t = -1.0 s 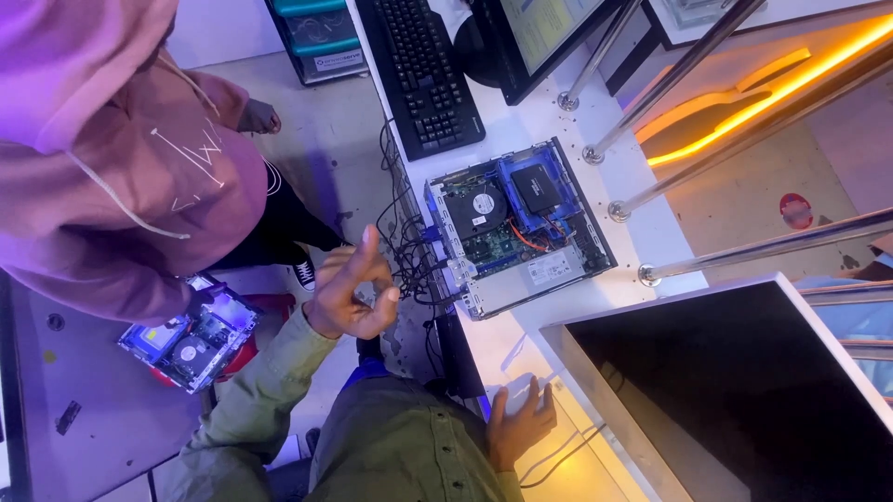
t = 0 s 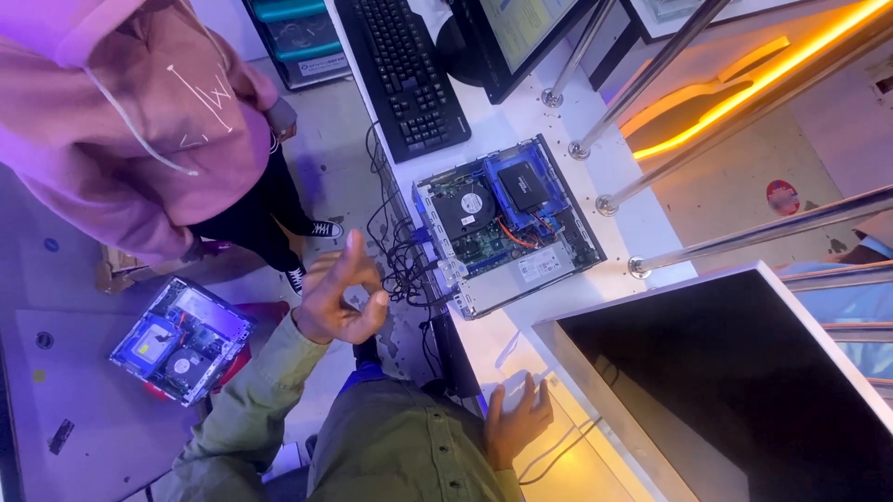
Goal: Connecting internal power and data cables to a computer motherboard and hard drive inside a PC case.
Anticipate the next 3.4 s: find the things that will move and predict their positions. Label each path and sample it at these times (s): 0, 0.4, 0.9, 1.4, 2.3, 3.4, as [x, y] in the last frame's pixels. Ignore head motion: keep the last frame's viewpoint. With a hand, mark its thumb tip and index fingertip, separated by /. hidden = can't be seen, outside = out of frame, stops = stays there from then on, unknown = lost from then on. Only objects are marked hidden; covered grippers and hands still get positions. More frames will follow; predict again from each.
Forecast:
left hand: [386, 287]/[355, 235] [380, 287]/[349, 220] [343, 326]/[357, 321] [356, 228]/[371, 188] [437, 74]/outside [392, 144]/[441, 83]

